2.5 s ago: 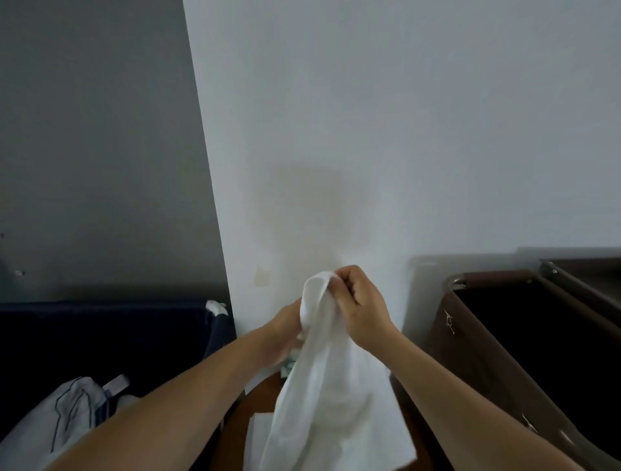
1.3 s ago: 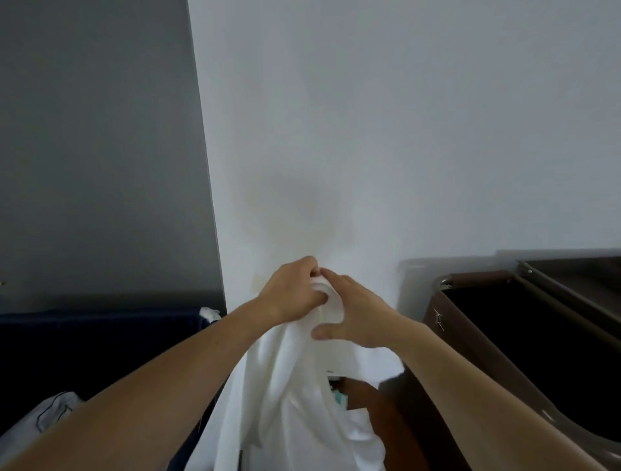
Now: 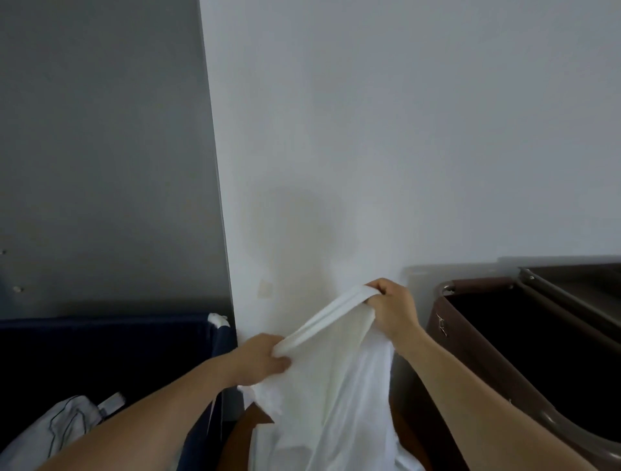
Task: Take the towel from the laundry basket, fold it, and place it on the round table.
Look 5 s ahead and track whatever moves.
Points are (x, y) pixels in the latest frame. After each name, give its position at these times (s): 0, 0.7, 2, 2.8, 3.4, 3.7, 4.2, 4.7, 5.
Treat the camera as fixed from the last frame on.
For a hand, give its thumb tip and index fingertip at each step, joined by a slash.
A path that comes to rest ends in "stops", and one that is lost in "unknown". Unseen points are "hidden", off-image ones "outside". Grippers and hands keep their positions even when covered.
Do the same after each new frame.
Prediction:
white towel: (335, 388) (335, 387) (337, 395) (328, 388) (327, 360) (329, 391) (322, 378) (311, 360) (293, 371)
left hand: (294, 361)/(296, 359) (325, 322)/(329, 319) (323, 319)/(334, 329) (327, 313)/(327, 316) (249, 222)/(249, 228) (294, 273)/(295, 281) (319, 285)/(306, 289) (266, 257)/(261, 269) (291, 280)/(285, 285)
right hand: (365, 299)/(358, 295) (349, 304)/(353, 322) (322, 322)/(326, 317) (326, 307)/(333, 305) (395, 349)/(401, 362) (376, 313)/(370, 320) (370, 325)/(368, 330) (407, 337)/(413, 342) (384, 353)/(383, 334)

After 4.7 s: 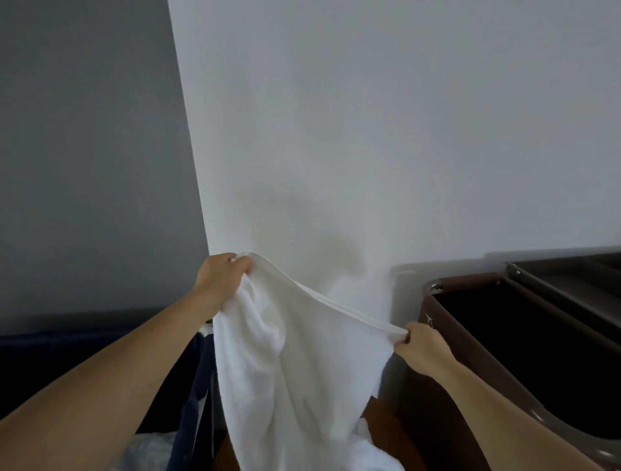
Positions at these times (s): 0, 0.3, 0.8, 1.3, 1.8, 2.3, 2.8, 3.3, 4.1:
white towel: (296, 369) (275, 384) (298, 367) (293, 370) (302, 383) (325, 393) (322, 397) (309, 366) (278, 321)
left hand: (245, 265)/(241, 276) (271, 287)/(265, 293) (273, 271)/(268, 274) (251, 278)/(250, 283) (208, 306)/(209, 311) (332, 309)/(327, 321) (326, 306)/(322, 332) (295, 261)/(302, 264) (221, 213)/(224, 213)
right hand: (395, 340)/(401, 345) (372, 357)/(370, 338) (361, 351)/(355, 347) (391, 341)/(391, 345) (415, 332)/(412, 338) (335, 305)/(334, 311) (331, 305)/(326, 327) (346, 302)/(344, 273) (363, 318)/(374, 323)

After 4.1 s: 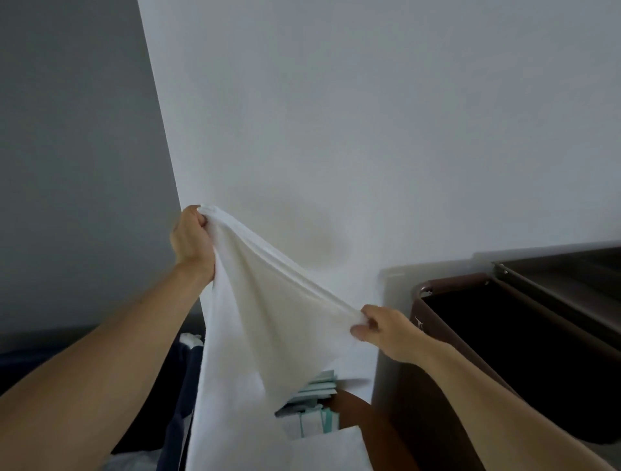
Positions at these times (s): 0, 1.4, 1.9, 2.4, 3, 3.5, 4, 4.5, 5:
white towel: (262, 335) (272, 361) (268, 363) (281, 368) (281, 358) (284, 349) (275, 319) (306, 300) (312, 348)
left hand: (199, 223)/(200, 223) (185, 258)/(194, 265) (175, 269)/(189, 276) (179, 258)/(184, 270) (184, 248)/(185, 256) (206, 256)/(205, 264) (177, 182)/(176, 188) (174, 137)/(174, 138) (188, 195)/(184, 193)
right hand: (351, 328)/(363, 332) (368, 327)/(364, 327) (366, 330)/(367, 336) (379, 307)/(384, 308) (360, 301)/(380, 299) (373, 283)/(394, 290) (370, 192)/(376, 190) (414, 139)/(427, 142) (412, 186)/(417, 185)

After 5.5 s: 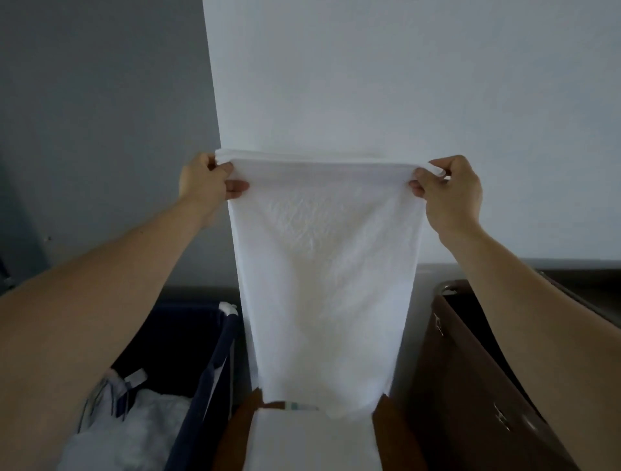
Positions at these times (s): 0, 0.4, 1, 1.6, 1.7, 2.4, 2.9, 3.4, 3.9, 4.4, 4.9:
white towel: (325, 282) (323, 319) outside outside outside outside outside (313, 467) outside outside (309, 454)
left hand: (227, 167)/(226, 164) (197, 224)/(196, 221) outside (246, 427)/(245, 432) (253, 423)/(253, 428) (264, 418)/(261, 425) (285, 439)/(281, 415) (259, 427)/(273, 428) (274, 418)/(274, 408) (274, 411)/(272, 405) outside/(294, 436)
right hand: (424, 170)/(431, 170) (459, 243)/(471, 237) outside (379, 431)/(382, 430) (374, 428)/(377, 429) (363, 423)/(369, 421) (356, 439)/(371, 435) (362, 430)/(349, 422) (356, 416)/(357, 418) (359, 419)/(366, 422) (339, 467)/(349, 448)

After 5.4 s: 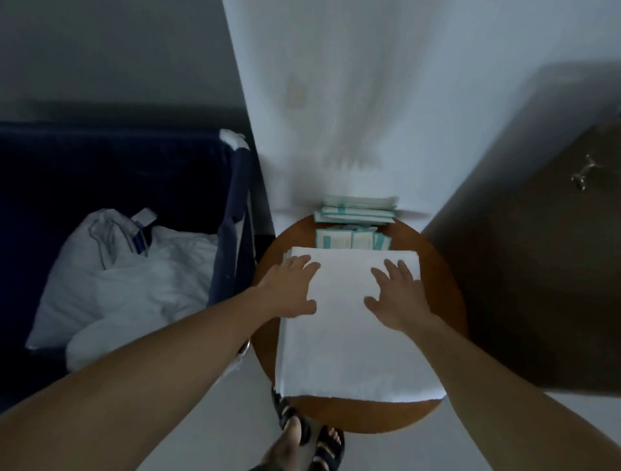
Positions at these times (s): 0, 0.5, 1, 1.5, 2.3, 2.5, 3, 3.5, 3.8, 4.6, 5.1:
white towel: (170, 282) (170, 282) (170, 282) (181, 282) (118, 233) (148, 192) (318, 160) (439, 266) (436, 265) (409, 249) (391, 283)
left hand: (317, 302)/(317, 259) (141, 289)/(128, 253) (41, 310)/(34, 287) (86, 308)/(84, 288) (110, 192)/(89, 159) (69, 23)/(66, 16) unknown
right hand: (366, 295)/(374, 265) (195, 278)/(202, 242) (116, 308)/(134, 284) (156, 309)/(165, 307) (53, 107)/(50, 104) (19, 76)/outside outside (620, 30)/(581, 26) (557, 123)/(521, 135) (477, 197)/(478, 182) (417, 201)/(460, 108)

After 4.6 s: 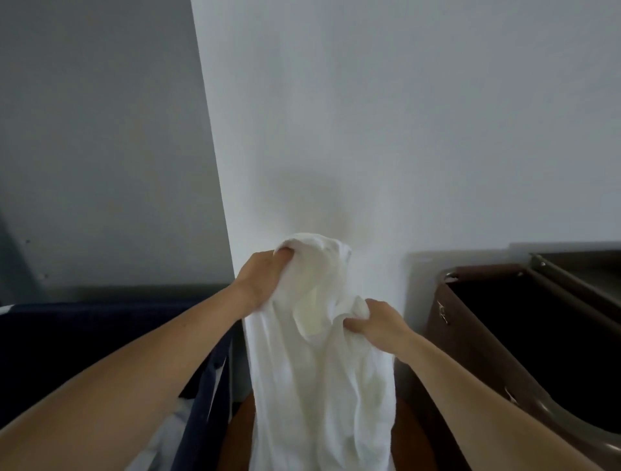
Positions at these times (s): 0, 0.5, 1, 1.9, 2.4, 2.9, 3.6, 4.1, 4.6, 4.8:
white towel: (318, 359) (309, 385) (306, 389) (311, 399) (305, 383) (310, 386) (326, 358) (340, 344) (340, 348) (336, 343)
left hand: (287, 243)/(294, 266) (302, 295)/(309, 313) (312, 320)/(314, 313) (305, 306)/(320, 318) (295, 275)/(298, 285) (307, 290)/(325, 299) (297, 296)/(286, 308) (332, 278)/(318, 243) (337, 274)/(325, 264) (324, 272)/(317, 276)
right hand: (341, 323)/(348, 316) (301, 323)/(322, 283) (313, 305)/(311, 301) (296, 316)/(298, 313) (307, 288)/(307, 288) (312, 278)/(316, 274) (345, 218)/(341, 219) (343, 202)/(338, 204) (338, 200)/(334, 202) (339, 192)/(335, 193)

